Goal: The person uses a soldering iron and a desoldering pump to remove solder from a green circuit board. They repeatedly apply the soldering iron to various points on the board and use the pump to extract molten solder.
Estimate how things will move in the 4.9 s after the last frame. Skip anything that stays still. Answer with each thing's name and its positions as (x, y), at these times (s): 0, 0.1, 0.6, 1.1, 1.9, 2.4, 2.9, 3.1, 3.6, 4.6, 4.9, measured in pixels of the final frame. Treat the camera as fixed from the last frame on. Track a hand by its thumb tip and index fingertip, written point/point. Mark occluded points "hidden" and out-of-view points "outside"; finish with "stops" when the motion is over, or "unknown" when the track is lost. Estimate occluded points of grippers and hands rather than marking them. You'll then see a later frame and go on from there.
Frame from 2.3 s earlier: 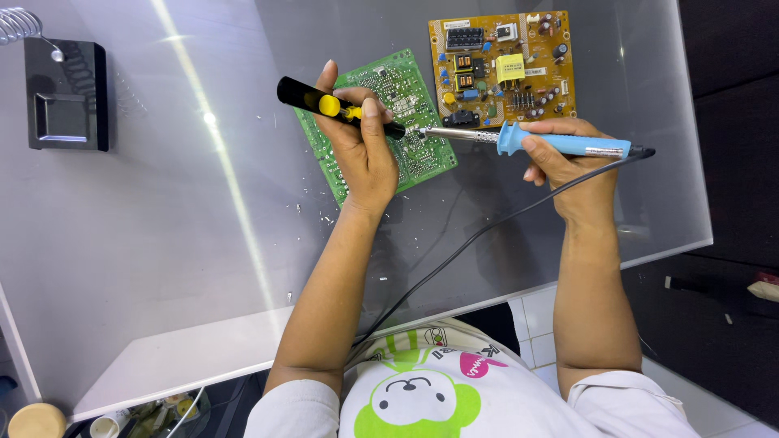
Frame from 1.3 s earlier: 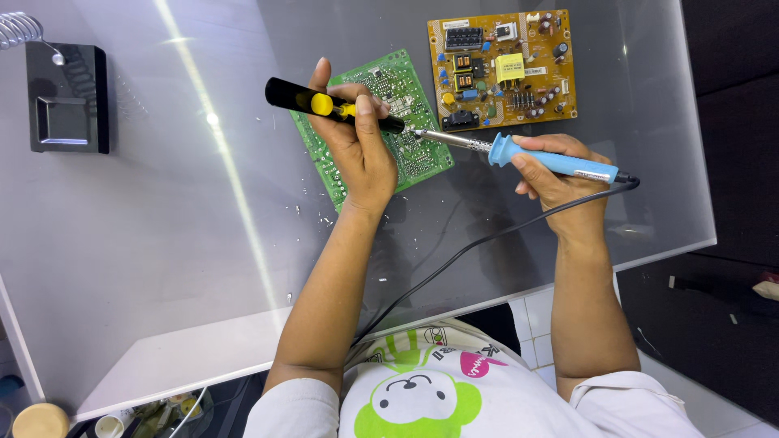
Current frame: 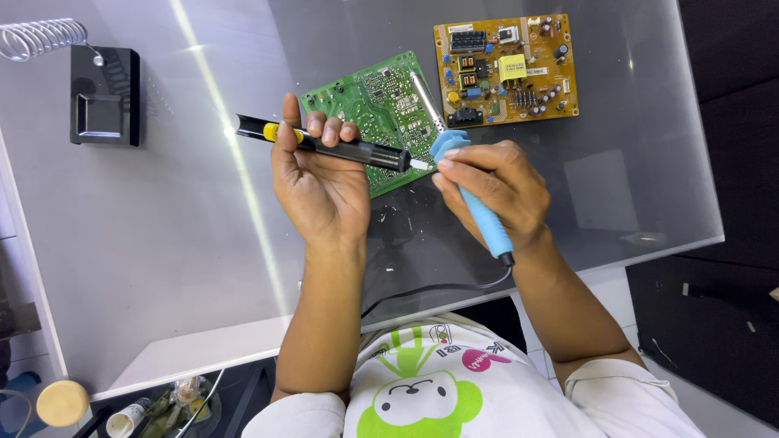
blue soldering iron: (461, 173) (458, 177) (445, 191) (542, 170) (528, 152) (529, 143) (526, 142) (525, 146) (524, 143) (519, 164) (523, 166)
black and yellow desoldering pump: (331, 145) (329, 149) (317, 160) (283, 153) (321, 146) (321, 147) (321, 145) (318, 144) (317, 137) (353, 99) (365, 98)
left hand: (283, 130)/(293, 101) (283, 134)/(291, 106) (270, 147)/(276, 121) (282, 140)/(254, 120) (343, 137)/(309, 110) (343, 137)/(309, 109) (342, 137)/(309, 110) (339, 135)/(306, 108) (338, 129)/(305, 102) (371, 91)/(342, 64) (383, 92)/(354, 62)
right hand: (440, 168)/(437, 166) (436, 172)/(431, 169) (428, 172)/(423, 185) (558, 163)/(557, 168) (541, 138)/(539, 144) (533, 126)/(535, 133) (526, 128)/(530, 134) (527, 132)/(530, 138) (521, 131)/(528, 136) (521, 160)/(525, 162) (530, 161)/(534, 159)

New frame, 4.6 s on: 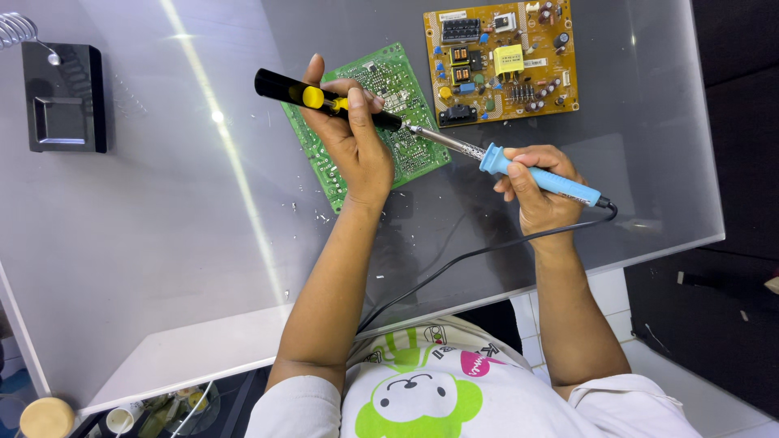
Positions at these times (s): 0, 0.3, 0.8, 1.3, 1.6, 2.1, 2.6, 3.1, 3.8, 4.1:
blue soldering iron: (512, 168) (516, 169) (549, 173) (535, 173) (526, 163) (524, 157) (526, 154) (539, 135) (534, 130) (532, 132)
black and yellow desoldering pump: (331, 103) (344, 101) (325, 143) (258, 164) (248, 164) (249, 165) (260, 161) (287, 137) (281, 139) (275, 140)
left hand: (351, 95)/(318, 64) (364, 95)/(331, 62) (261, 167)/(355, 149) (218, 152)/(225, 123) (203, 154)/(219, 138) (230, 148)/(231, 136) (248, 143)/(245, 133) (300, 116)/(283, 105) (303, 122)/(271, 102) (303, 124)/(267, 103)
right hand: (514, 164)/(519, 165) (524, 165)/(528, 161) (568, 171)/(568, 168) (552, 167)/(553, 166) (542, 154)/(542, 155) (541, 147)/(538, 148) (544, 144)/(541, 145) (561, 127)/(557, 127) (564, 110)/(546, 121) (563, 111)/(545, 121)

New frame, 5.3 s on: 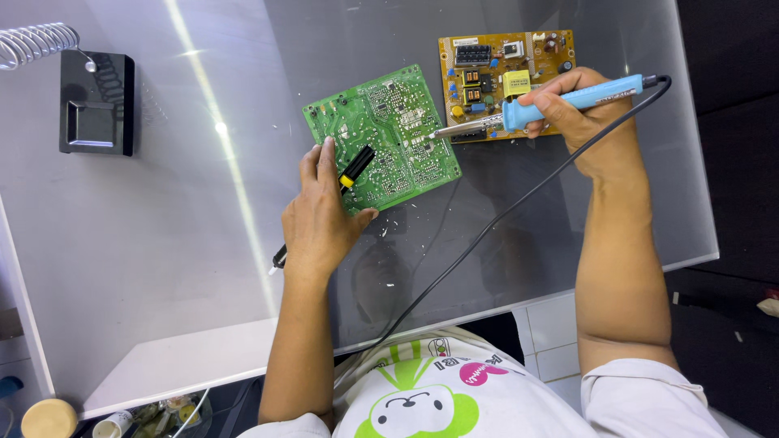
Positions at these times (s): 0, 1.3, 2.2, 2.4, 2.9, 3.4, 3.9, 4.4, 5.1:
blue soldering iron: (537, 109) (541, 103) (543, 121) (544, 123) (580, 150) (549, 177) (541, 177) (533, 167) (532, 166)
black and yellow desoldering pump: (321, 209) (321, 196) (361, 99) (363, 99) (392, 103) (285, 165) (267, 166) (289, 169) (301, 172)
left hand: (375, 215)/(326, 141) (376, 189)/(329, 136) (385, 94)/(353, 61) (386, 94)/(357, 61) (421, 101)/(407, 68) (221, 154)/(289, 163) (215, 156)/(222, 131) (311, 154)/(273, 139) (322, 153)/(286, 131)
right hand: (535, 95)/(541, 100) (540, 88)/(543, 96) (546, 107)/(549, 111) (546, 111)/(546, 115) (611, 143)/(599, 146) (578, 167)/(569, 170) (568, 168)/(559, 171) (559, 153)/(549, 159) (554, 151)/(546, 156)

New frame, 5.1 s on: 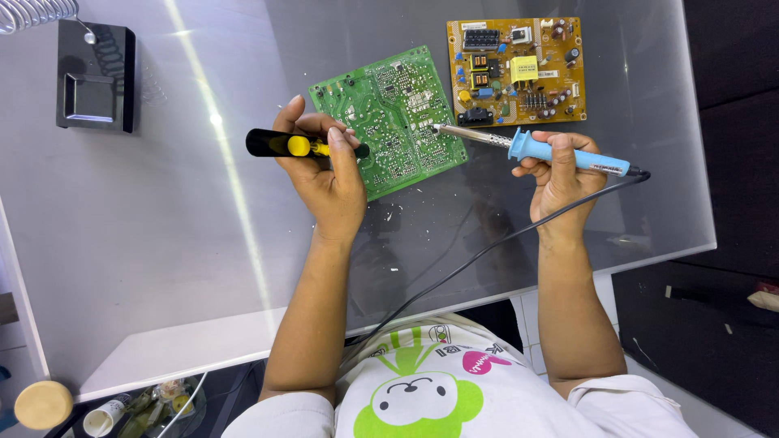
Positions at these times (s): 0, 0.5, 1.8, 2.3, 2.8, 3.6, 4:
blue soldering iron: (540, 150) (541, 122) (540, 87) (543, 101) (576, 130) (556, 185) (527, 198)
black and yellow desoldering pump: (312, 147) (316, 141) (338, 91) (346, 88) (377, 81) (297, 150) (289, 149)
left hand: (333, 129)/(298, 105) (339, 126)/(300, 95) (352, 76)/(308, 51) (360, 74)/(319, 47) (399, 72)/(370, 38) (244, 131)/(248, 114) (298, 131)/(263, 121)
right hand: (564, 135)/(554, 140) (551, 96)/(547, 105) (529, 69)/(532, 73) (534, 86)/(532, 85) (596, 114)/(587, 117) (583, 184)/(575, 183) (524, 194)/(535, 195)

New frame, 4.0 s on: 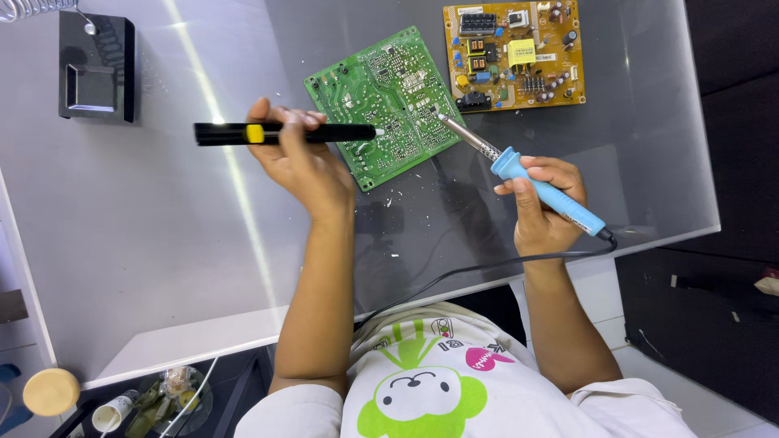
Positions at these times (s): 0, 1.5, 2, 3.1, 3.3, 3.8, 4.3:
blue soldering iron: (526, 179) (534, 76) (534, 75) (529, 64) (530, 62) (535, 69) (567, 91)
black and yellow desoldering pump: (287, 134) (320, 179) (319, 179) (315, 172) (316, 112) (364, 88) (380, 91)
left hand: (296, 115)/(261, 106) (362, 183)/(330, 120) (362, 184)/(331, 122) (375, 167)/(327, 116) (354, 107)/(311, 56) (385, 78)/(344, 42) (403, 84)/(378, 48)
right hand: (523, 175)/(534, 176) (551, 44)/(547, 56) (550, 43)/(547, 54) (533, 38)/(533, 42) (535, 36)/(535, 41) (541, 47)/(542, 48) (590, 70)/(581, 77)

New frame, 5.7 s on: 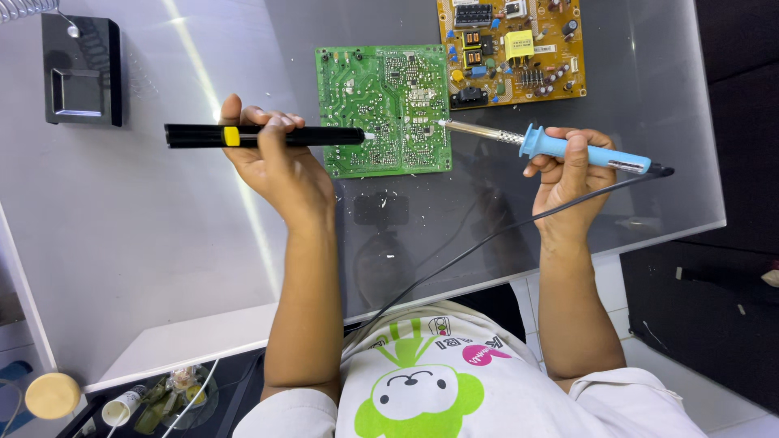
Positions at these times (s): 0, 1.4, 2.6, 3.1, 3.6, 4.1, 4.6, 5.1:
blue soldering iron: (554, 147) (549, 126) (545, 102) (546, 113) (568, 131) (554, 153) (545, 157) (540, 166)
black and yellow desoldering pump: (268, 136) (317, 178) (311, 107) (355, 101) (380, 99) (252, 155) (234, 149) (310, 197)
left hand: (283, 121)/(234, 104) (373, 185)/(317, 119) (337, 94)/(279, 58) (376, 89)/(333, 55) (406, 95)/(380, 55) (191, 148)/(263, 164) (212, 144)/(242, 124) (373, 203)/(331, 144)
right hand: (581, 137)/(575, 139) (572, 109)/(564, 114) (557, 89)/(560, 91) (557, 104)/(559, 104) (597, 121)/(589, 124) (574, 144)/(574, 147) (571, 150)/(565, 149) (555, 154)/(561, 164)

